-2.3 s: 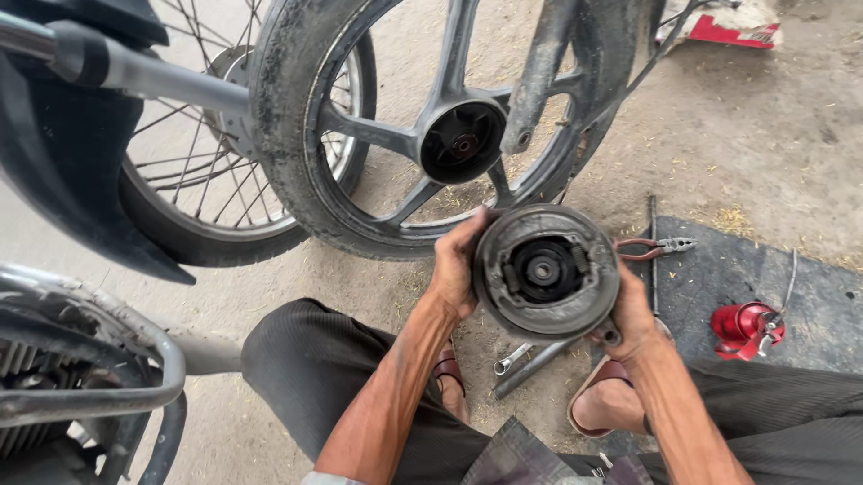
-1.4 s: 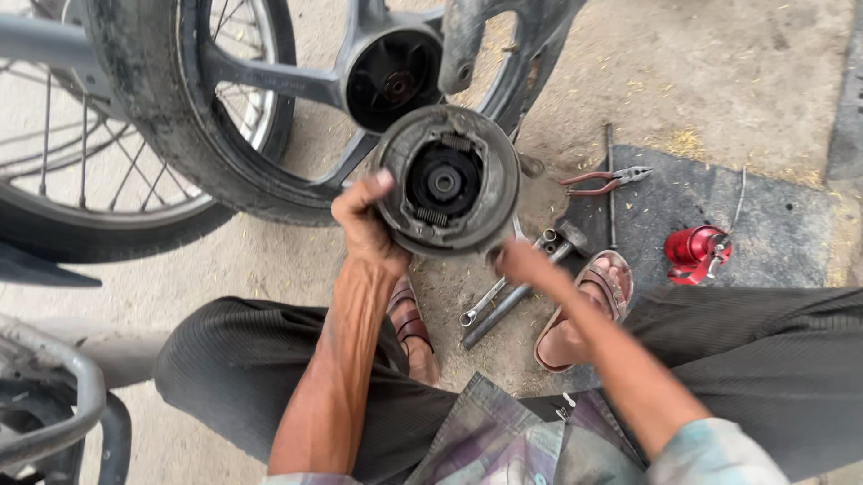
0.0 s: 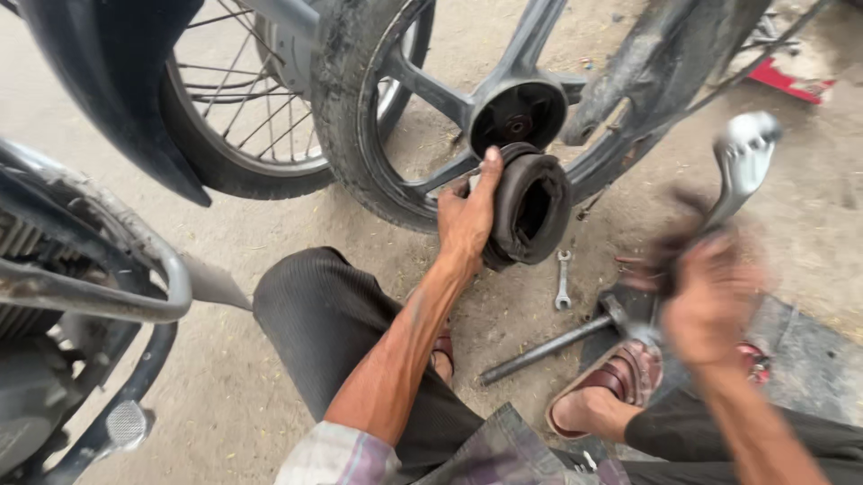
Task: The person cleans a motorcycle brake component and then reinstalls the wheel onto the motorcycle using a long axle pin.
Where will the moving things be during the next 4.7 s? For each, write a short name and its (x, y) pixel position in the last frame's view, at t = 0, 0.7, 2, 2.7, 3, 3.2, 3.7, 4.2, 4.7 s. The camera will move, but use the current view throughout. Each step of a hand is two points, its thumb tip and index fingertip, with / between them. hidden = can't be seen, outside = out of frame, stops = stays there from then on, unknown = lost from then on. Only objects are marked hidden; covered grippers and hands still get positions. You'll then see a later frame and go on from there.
round drum brake plate with shoes: (523, 209) (525, 215) (544, 218) (550, 280) (574, 273) (593, 265) (591, 244) (592, 249) (545, 232)
long silver ring wrench: (721, 209) (678, 217) (538, 330) stops
dark scrap of sandpaper: (670, 253) hidden (632, 257) (572, 229) (611, 221) (650, 223) (620, 280) (620, 282) (674, 244)
left hand: (497, 163)/(492, 179) (534, 194)/(507, 181) (460, 165)/(513, 176) (527, 184)/(549, 220) (531, 180)/(560, 214) (570, 250)/(560, 215) (581, 272)/(569, 213) (581, 284)/(560, 199) (533, 205)/(532, 220)
right hand: (654, 278)/(645, 265) (694, 286)/(684, 271) (637, 250)/(621, 260) (565, 338)/(560, 218) (569, 337)/(605, 209) (571, 325)/(648, 205) (583, 289)/(616, 265) (617, 263)/(622, 284) (679, 236)/(660, 247)

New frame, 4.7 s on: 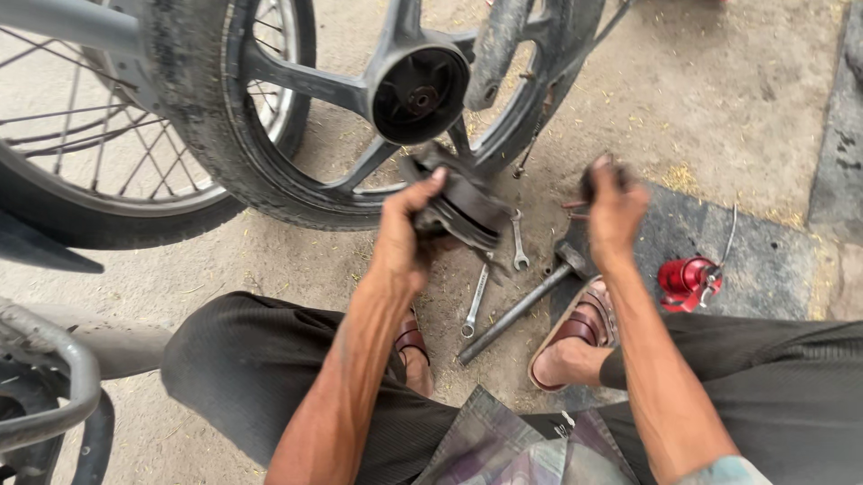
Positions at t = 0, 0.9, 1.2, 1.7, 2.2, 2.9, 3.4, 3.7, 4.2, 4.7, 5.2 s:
round drum brake plate with shoes: (461, 205) (458, 187) (450, 191) (442, 197) (442, 205) (439, 188) (451, 165) (442, 166) (450, 196) (534, 272) (552, 269)
long silver ring wrench: (480, 288) (492, 282) (517, 247) (672, 214) (680, 266) (543, 201) (724, 180) (715, 163) (535, 218) (541, 232) (546, 245)
alloy motorcycle wheel with tire: (417, 92) (417, 92) (417, 92) (417, 92) (417, 92) (417, 92) (417, 92) (417, 92) (417, 92) (417, 92) (446, 109)
dark scrap of sandpaper: (601, 178) hidden hidden (597, 301) (563, 292) (562, 298) (616, 315) (607, 313) hidden hidden hidden
left hand: (435, 182)/(449, 192) (428, 194)/(440, 189) (410, 191)/(439, 185) (403, 180)/(433, 183) (406, 179)/(440, 189) (471, 230)/(371, 175) (474, 239)/(414, 151) (469, 236)/(405, 149) (419, 223)/(396, 175) (472, 264)/(509, 217) outside
right hand: (603, 169)/(590, 183) (485, 310)/(493, 311) (517, 269)/(517, 286) (586, 292)/(574, 285) (588, 300)/(568, 291) (573, 266)/(565, 302) (668, 301)/(620, 321) (642, 306)/(590, 325) (540, 238)/(542, 259) (576, 248)/(521, 254) (630, 250)/(572, 232)

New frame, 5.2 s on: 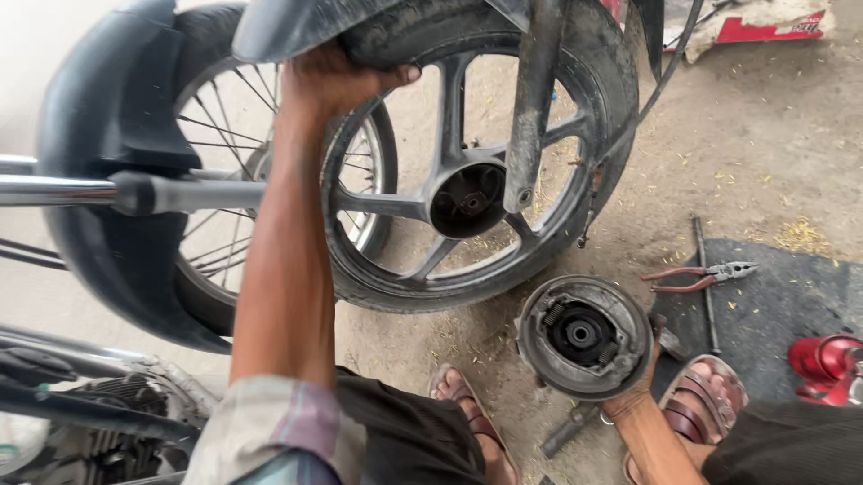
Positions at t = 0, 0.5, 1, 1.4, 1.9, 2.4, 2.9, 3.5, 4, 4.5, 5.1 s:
round drum brake plate with shoes: (584, 337) (552, 316) (517, 300) (466, 252) (456, 255) (453, 253) (453, 253) (450, 250) (440, 245) stops
alloy motorcycle wheel with tire: (467, 195) (449, 217) (444, 224) (443, 233) (426, 237) (425, 237) (423, 241) stops
left hand: (418, 82)/(373, 23) (356, 147)/(286, 118) (331, 190)/(249, 162) (347, 203)/(265, 172) (325, 209)/(231, 180) (329, 215)/(228, 186) (330, 217)/(227, 189) (327, 214)/(221, 189) stops
right hand: (664, 315)/(601, 297) (613, 298)/(570, 293) (560, 283)/(536, 282) (475, 231)/(482, 232) (431, 311)/(484, 233) (424, 302)/(491, 219) (426, 308)/(480, 215) (420, 297)/(485, 218) (414, 298)/(471, 217) (417, 294)/(468, 212) (412, 292)/(457, 209)

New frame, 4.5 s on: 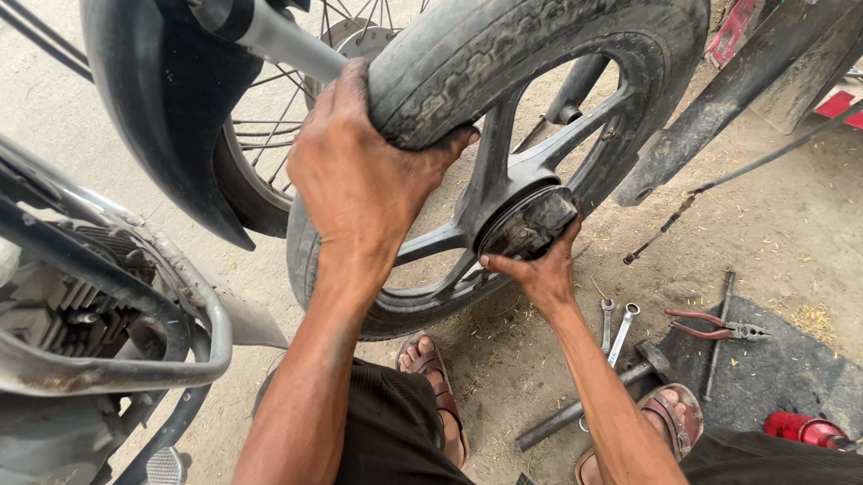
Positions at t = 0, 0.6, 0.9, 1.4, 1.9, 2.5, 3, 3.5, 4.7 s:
round drum brake plate with shoes: (529, 225) (532, 229) (533, 224) (525, 218) (527, 220) (525, 225) (665, 206) (604, 202) (650, 228)
long silver ring wrench: (614, 354) (614, 354) (614, 354) (614, 354) (614, 354) (614, 354) (614, 354) (619, 361) (773, 357)
alloy motorcycle wheel with tire: (510, 205) (511, 208) (509, 206) (506, 204) (503, 204) (547, 207) (632, 186) (586, 182) (604, 207)
metal-handled hammer: (573, 411) (573, 411) (573, 411) (573, 411) (573, 411) (573, 411) (573, 411) (566, 407) (782, 362)
left hand: (459, 139)/(360, 59) (471, 137)/(368, 57) (479, 129)/(374, 50) (468, 132)/(369, 51) (463, 134)/(362, 55) (464, 123)/(406, 55) (584, 105)/outside (516, 117)/(448, 87) (593, 163)/(538, 51)
right hand: (484, 265)/(566, 200) (487, 262)/(558, 193) (483, 256)/(565, 194) (495, 232)/(535, 202) (480, 258)/(557, 177) (495, 272)/(573, 187) (586, 368)/(600, 358) (602, 381)/(641, 386) (664, 119)/(680, 120)

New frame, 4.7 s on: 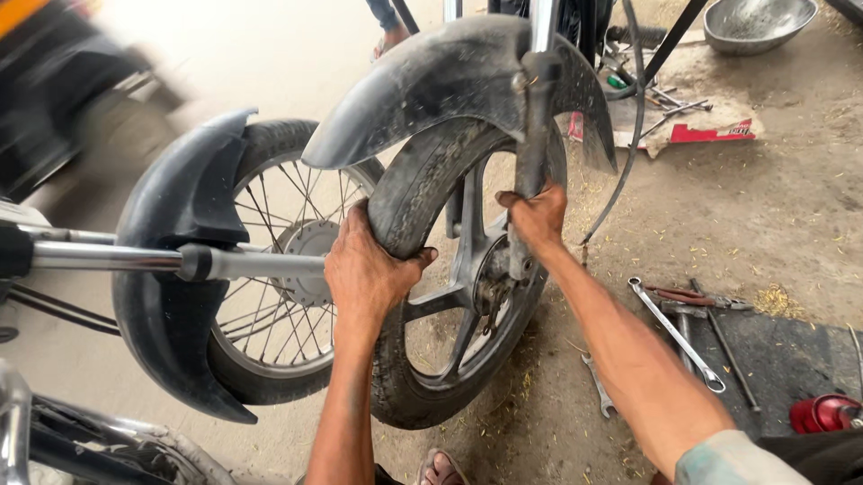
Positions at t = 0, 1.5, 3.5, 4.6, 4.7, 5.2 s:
round drum brake plate with shoes: (496, 280) hidden hidden hidden hidden (516, 259)
alloy motorcycle wheel with tire: (475, 276) (475, 271) (484, 256) stops
long steel axle pin: hidden (370, 307) (466, 263) outside outside (802, 327)
left hand: (434, 255)/(368, 206) (543, 286)/(484, 263) (491, 302)/(493, 303) outside outside (756, 310)/(753, 315)
right hand: (503, 199)/(514, 195) (559, 340)/(549, 298) (557, 336)/(592, 300) outside outside outside

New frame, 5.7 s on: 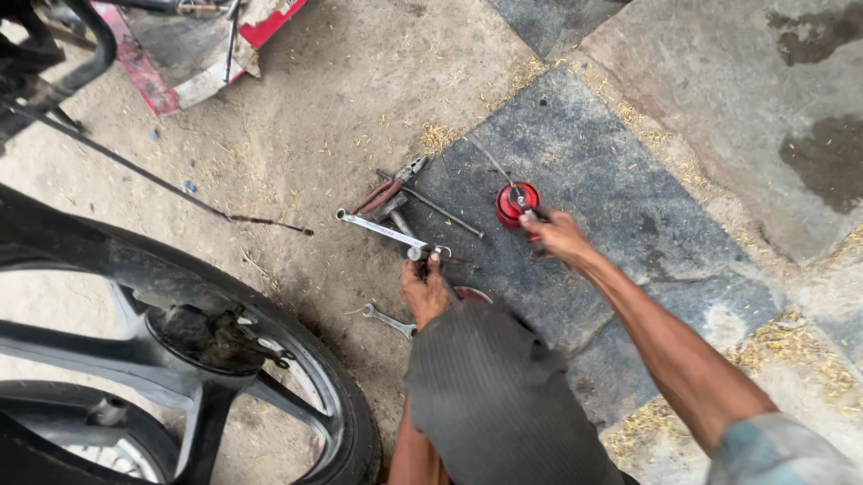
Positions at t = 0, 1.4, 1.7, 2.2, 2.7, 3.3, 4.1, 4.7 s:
long steel axle pin: (431, 257) (423, 262) (416, 240) (427, 241) (438, 247) (438, 249) (434, 243) (440, 235)
red pump oil can: (518, 205) (519, 297) (525, 292) (525, 294) (536, 305) (539, 308) (528, 302) (589, 220)
left hand: (435, 253)/(429, 251) (434, 262)/(437, 264) (425, 243)/(423, 236) (441, 247)/(439, 241) (457, 258)/(454, 251) (454, 259)/(457, 252) (450, 255)/(453, 247) (457, 249)/(457, 242)
right hand: (525, 220)/(528, 219) (557, 306)/(544, 305) (567, 307)/(552, 305) (569, 309)/(552, 306) (577, 318)/(561, 318) (570, 321)/(558, 320) (565, 320)/(554, 316) (600, 239)/(598, 238)

